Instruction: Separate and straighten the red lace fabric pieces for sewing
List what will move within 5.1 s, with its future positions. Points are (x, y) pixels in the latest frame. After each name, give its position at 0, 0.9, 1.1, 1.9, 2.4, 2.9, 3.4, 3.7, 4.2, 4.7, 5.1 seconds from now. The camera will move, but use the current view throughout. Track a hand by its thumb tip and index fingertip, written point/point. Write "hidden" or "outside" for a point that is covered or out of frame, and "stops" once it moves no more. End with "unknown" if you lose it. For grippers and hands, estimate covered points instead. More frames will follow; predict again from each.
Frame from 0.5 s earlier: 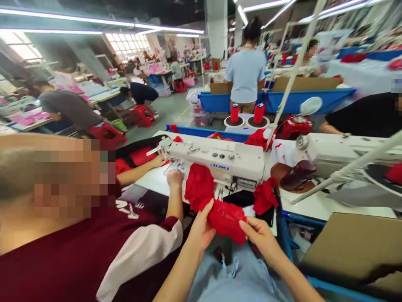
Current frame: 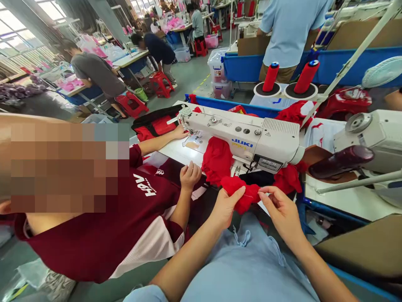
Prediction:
red fabric piece: (242, 194) (230, 209) (229, 209) (232, 211) (234, 213) (226, 219) (228, 217) (225, 216) (229, 205) (233, 203) (231, 199)
left hand: (247, 188)/(245, 186) (229, 195)/(228, 199) (228, 195)/(229, 201) (200, 165)/(198, 165) (186, 176)/(181, 171) (212, 208)/(217, 202) (217, 201)/(229, 207) (218, 204)/(223, 210) (219, 201)/(219, 192) (220, 194)/(219, 204) (215, 191)/(221, 192)
right hand: (261, 195)/(260, 194) (240, 205)/(243, 210) (239, 207)/(241, 206) unknown

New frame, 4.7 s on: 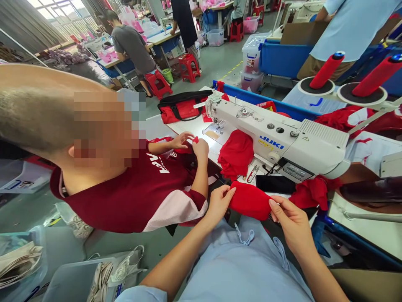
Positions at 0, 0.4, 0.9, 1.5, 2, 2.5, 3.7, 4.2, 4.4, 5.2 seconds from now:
red fabric piece: (251, 200) (249, 196) (249, 198) (247, 200) (246, 208) (249, 200) (245, 207) (249, 205) (248, 206) (246, 214)
left hand: (238, 188)/(233, 197) (234, 184)/(239, 186) (246, 187)/(248, 189) (252, 190)/(249, 196) (252, 186)/(246, 191) (259, 192)/(254, 195) (254, 187)/(247, 191) (245, 185)/(249, 197) (248, 186)/(247, 197) (243, 199)/(246, 205)
right hand: (269, 201)/(265, 199) (269, 201)/(265, 199) (265, 200)/(262, 200) (257, 202)/(257, 208) (252, 213)/(258, 228) (260, 207)/(257, 204) (246, 214)/(256, 228) (256, 206)/(261, 220) (254, 206)/(260, 221) (251, 210)/(252, 223)

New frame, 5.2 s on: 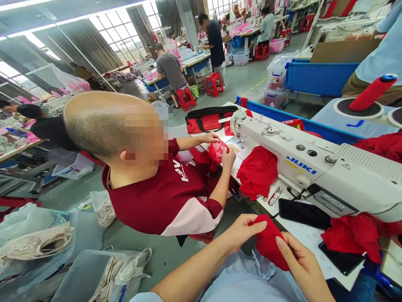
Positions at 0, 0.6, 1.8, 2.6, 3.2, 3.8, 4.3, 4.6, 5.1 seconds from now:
left hand: (269, 223)/(271, 231) (267, 222)/(266, 232) (237, 151)/(238, 152) (207, 144)/(206, 145) (218, 143)/(218, 145) (223, 146)/(223, 147) (222, 145)/(223, 147) (222, 146)/(225, 144) (224, 150)/(223, 152)
right hand: (277, 238)/(276, 253) (281, 233)/(284, 244) (240, 151)/(238, 150) (223, 150)/(223, 151) (228, 146)/(228, 147) (225, 146)/(226, 148) (228, 148)/(228, 148) (228, 148)/(228, 148) (232, 149)/(232, 151)

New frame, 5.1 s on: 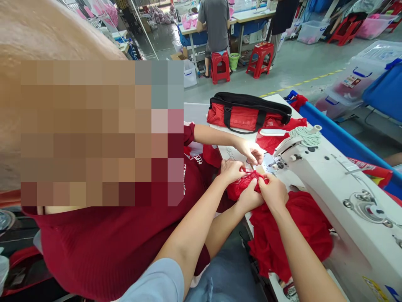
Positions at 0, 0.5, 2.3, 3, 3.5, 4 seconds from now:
red lace fabric piece: (245, 185) (242, 186) outside stops
left hand: (247, 173)/(245, 173) (239, 175)/(236, 170) unknown

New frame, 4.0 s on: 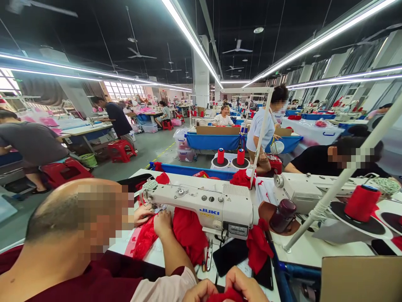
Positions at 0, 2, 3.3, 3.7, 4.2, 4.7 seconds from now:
red fabric piece: (225, 296) (224, 288) (224, 301) (217, 286) outside (226, 292)
right hand: outside/(231, 294) (230, 276)/(232, 278) (225, 271)/(237, 293) (239, 259)/(235, 264) (234, 284)/(229, 285) (249, 283)/(240, 271)

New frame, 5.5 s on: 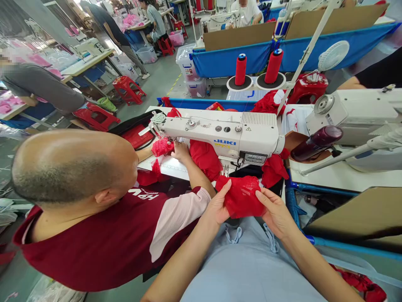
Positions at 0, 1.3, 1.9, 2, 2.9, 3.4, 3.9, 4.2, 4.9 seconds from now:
red fabric piece: (241, 195) (236, 193) (243, 199) (248, 198) (252, 194) (253, 197) (248, 202) (242, 203) (241, 204)
left hand: (232, 181)/(238, 182) (238, 178)/(235, 180) (251, 190)/(244, 182) (240, 180)/(243, 180) (241, 184)/(240, 177) (246, 180)/(245, 180) (236, 186)/(237, 190) (232, 186)/(231, 190) (229, 188)/(231, 190)
right hand: (257, 192)/(253, 189) (242, 205)/(253, 214) (251, 193)/(242, 188) (256, 193)/(251, 186) (265, 192)/(263, 186) (261, 194)/(257, 186) (247, 197)/(250, 190) (240, 198)/(246, 190) (240, 200)/(246, 191)

